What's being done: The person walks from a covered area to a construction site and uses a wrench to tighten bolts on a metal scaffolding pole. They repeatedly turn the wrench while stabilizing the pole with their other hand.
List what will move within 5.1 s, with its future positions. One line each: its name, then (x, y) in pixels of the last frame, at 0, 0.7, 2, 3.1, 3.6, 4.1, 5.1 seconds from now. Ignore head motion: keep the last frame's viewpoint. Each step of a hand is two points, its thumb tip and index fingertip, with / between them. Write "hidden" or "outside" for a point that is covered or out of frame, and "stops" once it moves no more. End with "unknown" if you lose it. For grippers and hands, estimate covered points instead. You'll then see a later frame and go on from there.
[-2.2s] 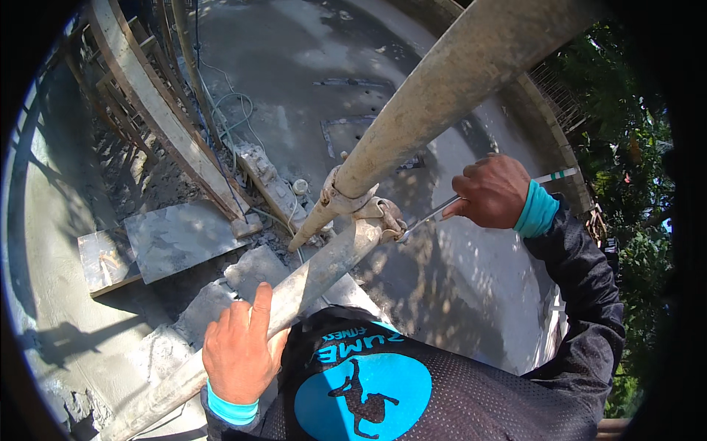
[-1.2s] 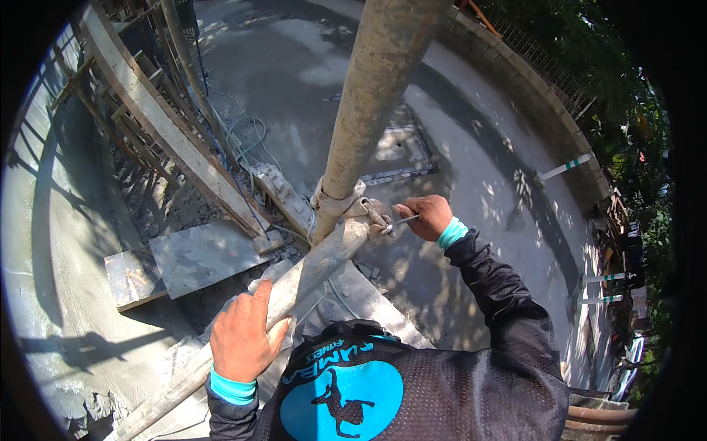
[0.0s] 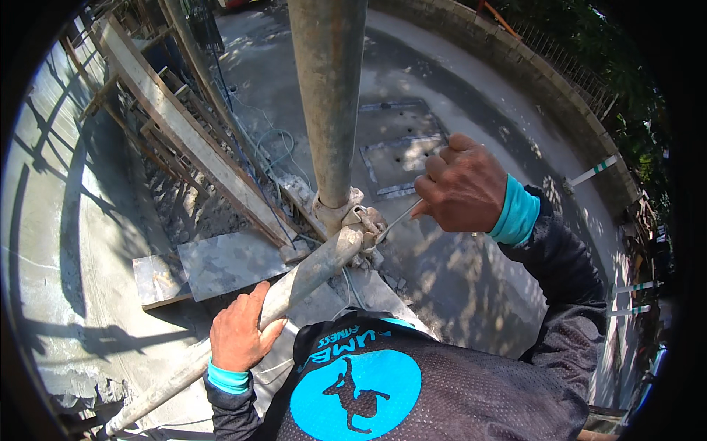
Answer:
silver metal wrench: (400, 218) (402, 221) (453, 199) hidden hidden hidden hidden
left hand: (282, 324)/(265, 284) (291, 326)/(272, 289) (291, 333)/(272, 286) (298, 352)/(280, 330) (361, 355)/(375, 347) (326, 374)/(312, 372) (344, 385)/(340, 383)
right hand: (418, 214)/(441, 195) (428, 218)/(461, 200) (484, 192)/(488, 177) (456, 199)/(450, 190) (442, 195)/(435, 192) (458, 186)/(452, 180) (428, 183)/(433, 186)

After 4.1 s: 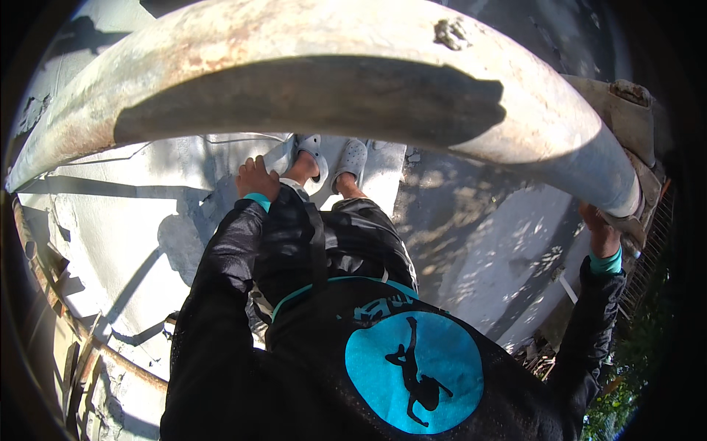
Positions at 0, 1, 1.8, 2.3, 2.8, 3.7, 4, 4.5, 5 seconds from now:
silver metal wrench: hidden hidden hidden (597, 203) (588, 198) (612, 236) stops
left hand: (283, 185)/(271, 169) (286, 203)/(283, 197) (254, 162)/(253, 158) (166, 152)/(149, 29) (181, 111)/(166, 41) (187, 198)/(200, 137) (245, 180)/(259, 172) (253, 179)/(264, 170) (281, 174)/(300, 157)
right hand: (587, 208)/(589, 197) (597, 184)/(592, 189) (580, 160)/(582, 163) (581, 163)/(576, 182) (574, 168)/(569, 184) (551, 214)/(569, 213) (391, 220)/(382, 204) (386, 208)/(376, 198) (372, 174)/(360, 160)

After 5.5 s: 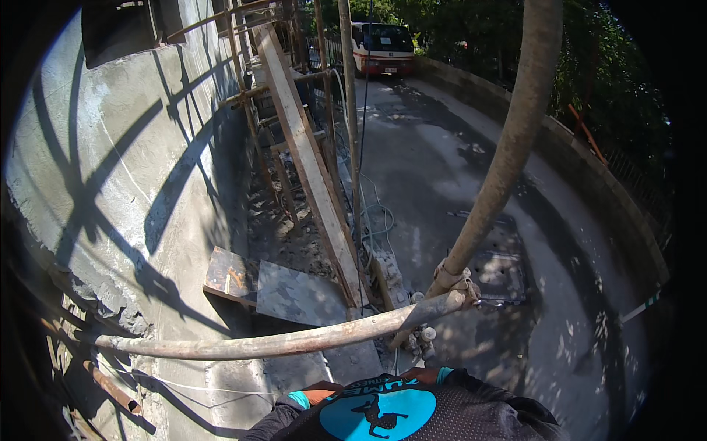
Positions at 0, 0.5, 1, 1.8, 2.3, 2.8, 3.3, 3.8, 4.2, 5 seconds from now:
left hand: (343, 397)/(349, 394) (336, 409)/(342, 407) (340, 408)/(346, 406) (360, 397)/(365, 397) (360, 398)/(366, 396) (336, 416)/(339, 413) (339, 412)/(342, 410) stops
right hand: (405, 383)/(395, 382) (411, 390)/(406, 387) (410, 393)/(405, 391) (385, 385)/(380, 387) (387, 385)/(377, 386) (422, 398)/(412, 395) (416, 399)/(412, 396) (413, 398)/(409, 395) (417, 393)/(412, 388) (417, 380)/(418, 379)

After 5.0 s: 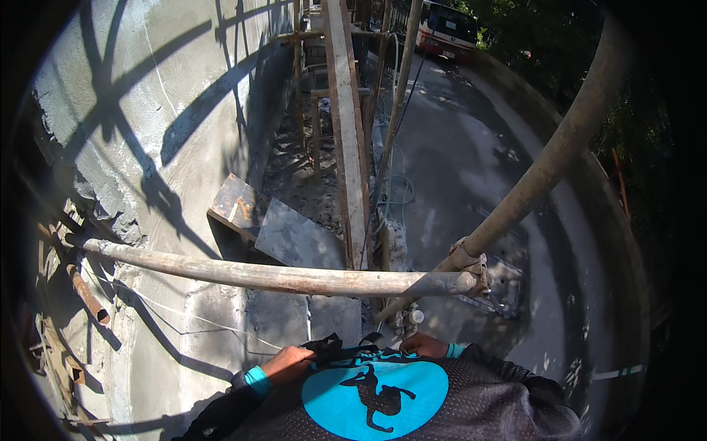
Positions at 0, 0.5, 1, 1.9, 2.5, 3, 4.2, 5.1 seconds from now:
left hand: (314, 365)/(315, 362) (297, 365)/(297, 367) (302, 362)/(307, 368) (328, 345)/(328, 348) (351, 342)/(339, 342) (345, 351)/(345, 347) (343, 351)/(348, 352) (269, 369)/(268, 371)
right hand: (399, 357)/(399, 358) (392, 352)/(390, 356) (393, 356)/(398, 358) (394, 357)/(388, 348) (397, 360)/(394, 349) (384, 354)/(380, 349) (414, 379)/(412, 375) (413, 382)/(412, 381)

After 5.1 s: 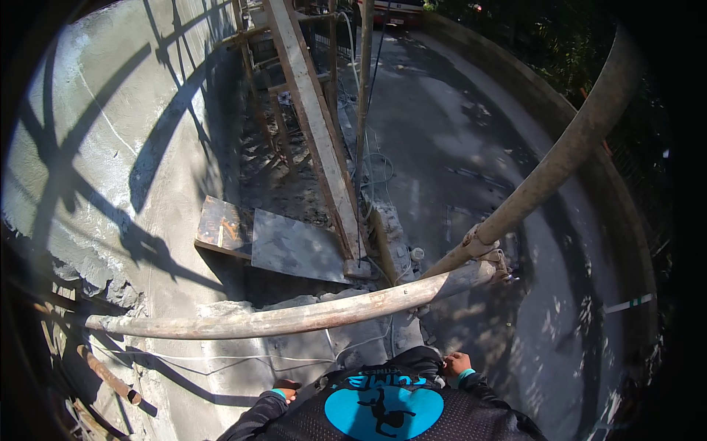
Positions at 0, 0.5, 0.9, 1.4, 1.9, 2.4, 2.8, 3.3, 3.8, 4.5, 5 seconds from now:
silver metal wrench: (511, 279) (511, 279) (511, 279) (517, 276) (508, 277) (504, 283) (504, 282) (505, 280) (530, 282) (541, 269) (533, 269)
left hand: (302, 384)/(301, 385) (330, 351)/(328, 346) (398, 345)/(402, 331) (397, 315)/(378, 276) (382, 320)/(376, 284) (390, 323)/(379, 291) (399, 329)/(384, 294) (386, 319)/(377, 293) stops
right hand: (443, 360)/(441, 359) (415, 355)/(416, 353) (484, 297)/(482, 293) (493, 281)/(496, 277) (486, 292)/(493, 290) (492, 299)/(491, 296) (501, 293)/(490, 282) (491, 283)/(497, 285) (508, 292)/(524, 287) (532, 275)/(551, 269) (527, 276)/(546, 271)

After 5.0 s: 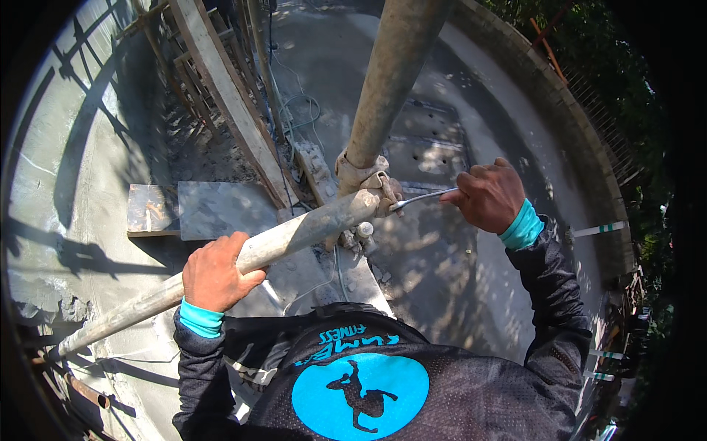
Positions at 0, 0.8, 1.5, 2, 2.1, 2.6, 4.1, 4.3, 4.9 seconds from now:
silver metal wrench: (428, 196) (436, 217) (422, 222) (425, 230) (429, 230) (424, 198) (435, 210) (437, 208) (431, 216)
left hand: (261, 272)/(243, 245) (259, 291)/(243, 251) (252, 287)/(243, 248) (255, 282)/(244, 244) (256, 282)/(245, 244) (256, 280)/(244, 245) (255, 289)/(245, 250) (258, 290)/(246, 248) (264, 287)/(247, 248)
right hand: (443, 204)/(471, 197) (456, 221)/(476, 213) (409, 212)/(427, 219) (434, 245)/(459, 233) (443, 234)/(469, 224) (449, 199)/(478, 180) (444, 217)/(466, 206) (450, 216)/(470, 207) (419, 215)/(439, 215)

